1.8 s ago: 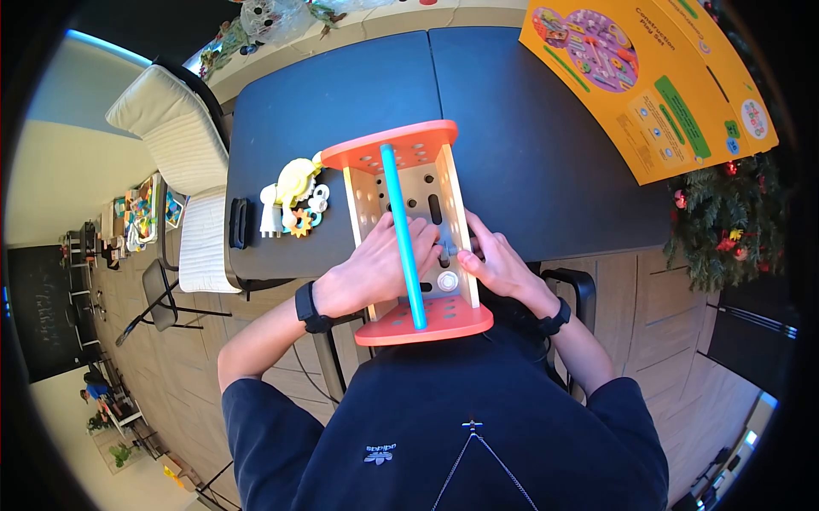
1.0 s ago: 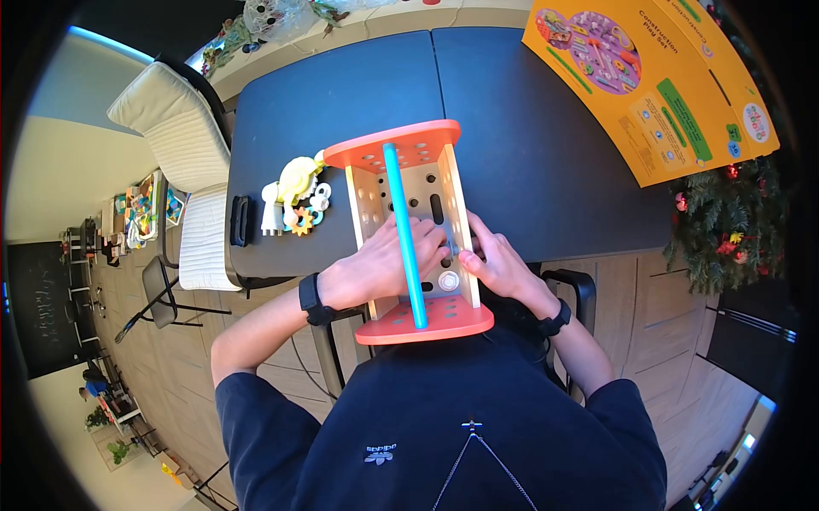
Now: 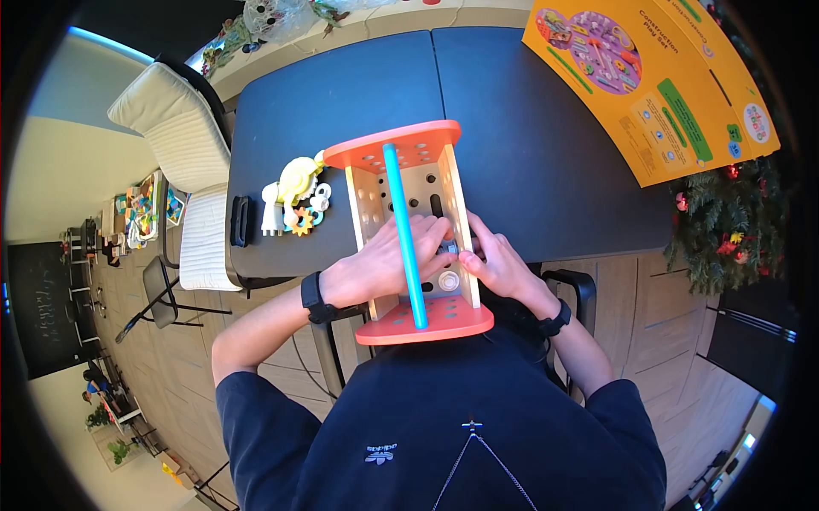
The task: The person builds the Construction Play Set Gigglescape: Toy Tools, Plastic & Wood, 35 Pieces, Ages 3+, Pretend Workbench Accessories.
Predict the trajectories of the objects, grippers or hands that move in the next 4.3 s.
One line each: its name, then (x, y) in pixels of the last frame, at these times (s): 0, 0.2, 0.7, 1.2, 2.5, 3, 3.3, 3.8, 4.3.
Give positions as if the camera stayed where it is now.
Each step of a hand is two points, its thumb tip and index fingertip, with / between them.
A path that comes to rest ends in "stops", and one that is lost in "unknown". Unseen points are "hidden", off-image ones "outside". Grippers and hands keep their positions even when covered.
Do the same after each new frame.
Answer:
wooden toy toolbox with red ends: (409, 234) (410, 234) (410, 234) (410, 234) (408, 235) (410, 234) (410, 233) (413, 223) (422, 160)
gray toy bolt: (447, 250) (446, 251) (446, 251) (448, 252) (446, 252) (450, 251) (446, 251) (471, 241) (515, 192)
left hand: (449, 257)/(442, 242) (449, 260)/(442, 243) (452, 257)/(440, 242) (454, 262)/(442, 246) (454, 259)/(438, 249) (440, 266)/(438, 247) (394, 270)/(412, 239) (392, 272)/(418, 235) (333, 240)/(343, 230)
right hand: (457, 256)/(461, 201) (457, 255)/(461, 202) (458, 257)/(461, 202) (457, 256)/(461, 201) (459, 254)/(461, 199) (459, 251)/(468, 229) (457, 251)/(455, 226) (463, 260)/(464, 218) (481, 240)/(449, 204)

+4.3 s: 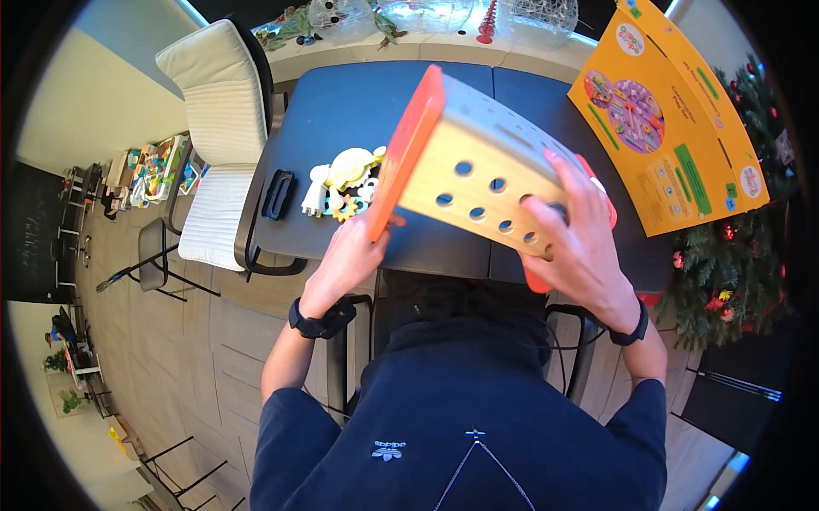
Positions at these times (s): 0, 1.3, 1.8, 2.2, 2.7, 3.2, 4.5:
wooden toy toolbox with red ends: (486, 172) (488, 152) stops
gray toy bolt: (555, 215) hidden hidden (520, 197) stops
orange toy gear: (344, 208) (344, 208) (349, 211) (359, 218) (377, 215) (394, 213) (395, 218)
white toy bolt: hidden hidden hidden hidden (406, 216) (385, 216) (390, 219)
left hand: (385, 227)/(395, 221) (356, 220)/(337, 198) (361, 220)/(343, 206) (372, 229)/(352, 221) (418, 249)/(412, 238) (380, 225)/(381, 224) (401, 231)/(385, 210)
right hand: (532, 244)/(528, 202) (501, 221)/(495, 195) (470, 246)/(460, 224) (413, 257)/(402, 242) (446, 223)/(419, 226) (427, 249)/(422, 229) (427, 255)/(421, 240)

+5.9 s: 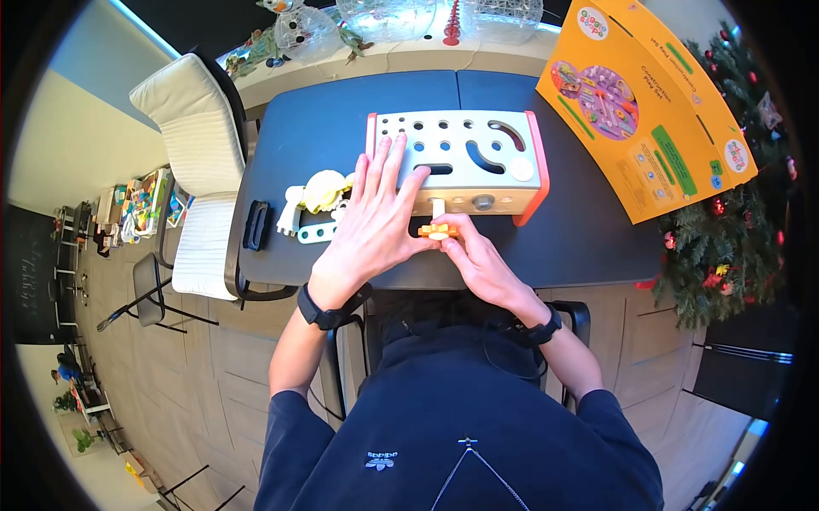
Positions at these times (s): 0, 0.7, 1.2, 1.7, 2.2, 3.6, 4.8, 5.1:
wooden toy toolbox with red ends: (456, 160) (458, 163) (461, 162) (462, 159) (472, 161) (499, 174) (477, 163) (472, 165)
gray toy bolt: (482, 202) (482, 202) (482, 202) (482, 202) (482, 202) (482, 202) (503, 133) (490, 124)
orange toy gear: (438, 231) (442, 229) (444, 223) (447, 216) (455, 215) (497, 218) (458, 144) (447, 133)
white toy bolt: (438, 222) (442, 225) (444, 220) (447, 219) (458, 220) (501, 227) (462, 138) (446, 125)
white toy bolt: (339, 215) (339, 215) (339, 215) (339, 215) (339, 215) (394, 168) (386, 161) (386, 172)
left hand: (435, 238)/(425, 168) (438, 241)/(429, 177) (446, 234)/(427, 186) (451, 226)/(434, 184) (456, 226)/(442, 184) (387, 174)/(385, 170) (389, 183)/(391, 163) (389, 187)/(390, 170)
right hand: (443, 240)/(436, 222) (449, 238)/(442, 219) (463, 240)/(452, 213) (464, 238)/(456, 204) (465, 238)/(461, 206) (513, 242)/(518, 227) (567, 176)/(567, 161) (560, 156)/(558, 150)

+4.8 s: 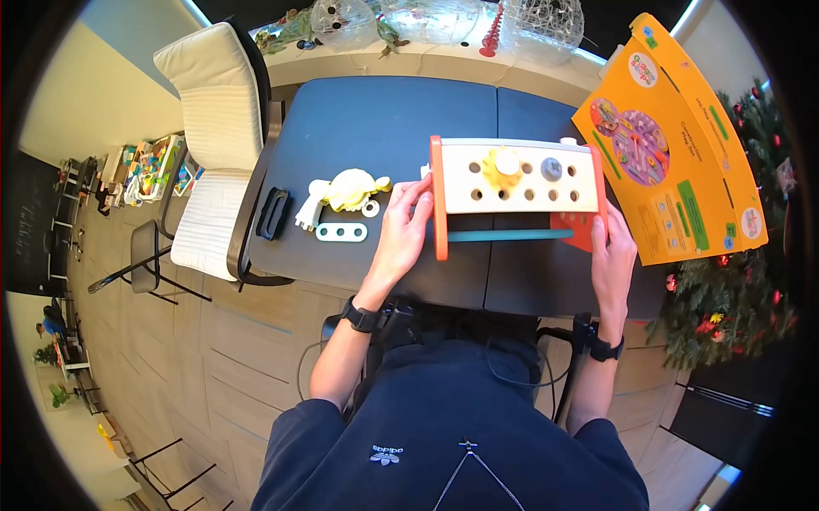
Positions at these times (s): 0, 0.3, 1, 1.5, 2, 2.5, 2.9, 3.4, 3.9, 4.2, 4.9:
gray toy bolt: (552, 169) (538, 155) (531, 156) stops
orange toy gear: (502, 169) (492, 155) stops
white toy bolt: (507, 164) (493, 148) (486, 148) stops
white toy bolt: (426, 172) (423, 183) (421, 196) (421, 196) (421, 196) (421, 196) (421, 194) hidden hidden hidden hidden
white toy nut: (370, 208) (370, 208) (396, 228) (433, 285) (434, 282) (458, 248) (451, 212) hidden hidden hidden hidden
left hand: (425, 195)/(429, 174) (423, 199)/(425, 181) (396, 235)/(389, 233) (442, 292)/(431, 267) (440, 288)/(431, 269) (393, 204)/(403, 208) (435, 143)/(422, 142) (442, 159)/(436, 148) stops
right hand: (599, 218)/(600, 203) (595, 197)/(593, 190) (555, 265)/(554, 265) (447, 305)/(442, 283) (442, 303)/(437, 285) (464, 259)/(463, 243) (456, 224)/(454, 208) (445, 203)/(447, 189) (444, 195)/(444, 186) (443, 192)/(446, 183) (445, 197)/(450, 192)

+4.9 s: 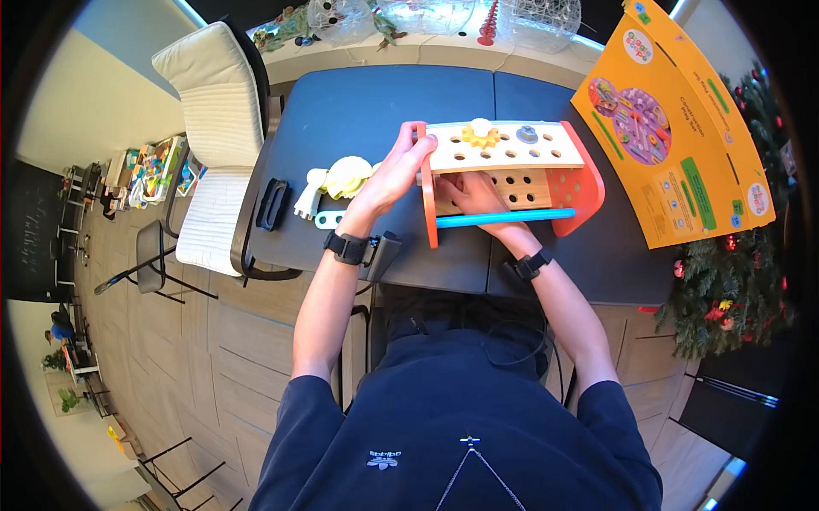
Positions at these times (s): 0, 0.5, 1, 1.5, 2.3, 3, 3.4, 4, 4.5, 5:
wooden toy toolbox with red ends: (508, 178) (508, 178) (509, 178) (509, 178) (508, 178) (507, 178) (509, 185) (499, 159) (492, 166) (492, 164)
gray toy bolt: (526, 133) (526, 133) (526, 133) (526, 133) (526, 133) (526, 133) (529, 141) (532, 163) (521, 211) (519, 207)
orange toy gear: (480, 134) (480, 134) (480, 134) (480, 134) (480, 134) (480, 134) (480, 141) (478, 161) (472, 210) (466, 208)
white toy bolt: (480, 126) (480, 126) (480, 126) (480, 126) (480, 126) (480, 126) (481, 133) (476, 164) (471, 219) (470, 216)
teal three-hole strip: (330, 220) (330, 220) (330, 220) (330, 220) (330, 220) (330, 220) (330, 220) (330, 220) (330, 220) (354, 227)
left hand: (434, 137)/(430, 130) (435, 137)/(430, 132) (435, 137)/(430, 133) (434, 138)/(430, 132) (434, 137)/(434, 132) (437, 145)/(408, 124) (437, 183)/(424, 145) (416, 210)/(390, 146) (416, 238)/(404, 192) (357, 237)/(355, 216)
right hand: (442, 180)/(448, 176) (443, 178)/(446, 170) (444, 180)/(444, 171) (442, 184)/(446, 179) (439, 178)/(438, 169) (437, 176)/(437, 166) (452, 242)/(451, 203) (478, 191)/(462, 209) (482, 223)/(471, 222) (468, 259)/(457, 264)

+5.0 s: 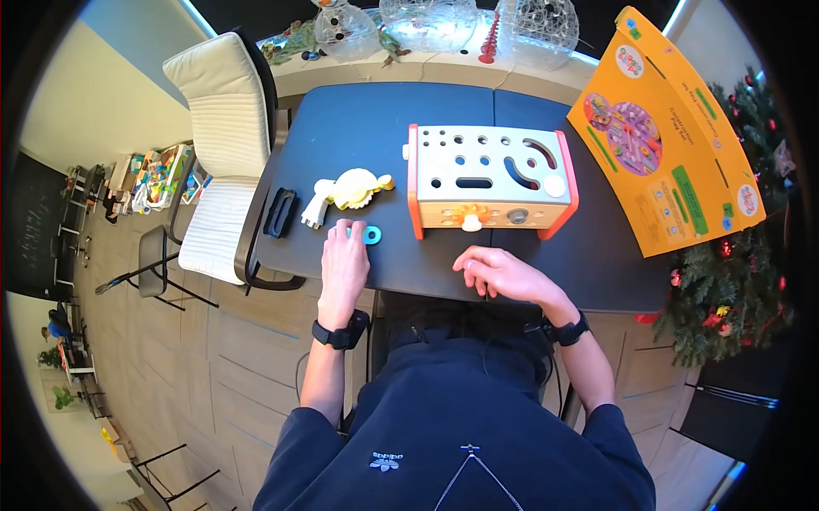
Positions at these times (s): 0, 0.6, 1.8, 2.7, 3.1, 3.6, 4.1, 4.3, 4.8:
teal three-hole strip: (360, 235) (373, 202) (381, 214) (381, 214) (381, 214) (385, 220) (387, 185) (424, 182) (432, 181)
yellow toy circular saw: (353, 189) (353, 189) (362, 87) (433, 132) stops
left hand: (362, 246)/(360, 226) (377, 215)/(365, 199) (395, 116)/(368, 86) (436, 136)/(437, 89) (434, 138)/(437, 88) (385, 239)/(375, 201) (387, 195)/(363, 148) (409, 195)/(400, 138) (418, 195)/(413, 133)
right hand: (468, 266)/(458, 272) (476, 227)/(467, 221) (472, 171)/(461, 161) (476, 132)/(438, 88) (476, 135)/(442, 94) (477, 132)/(452, 94) (496, 171)/(483, 151) (499, 173)/(486, 151) (481, 211)/(457, 163)

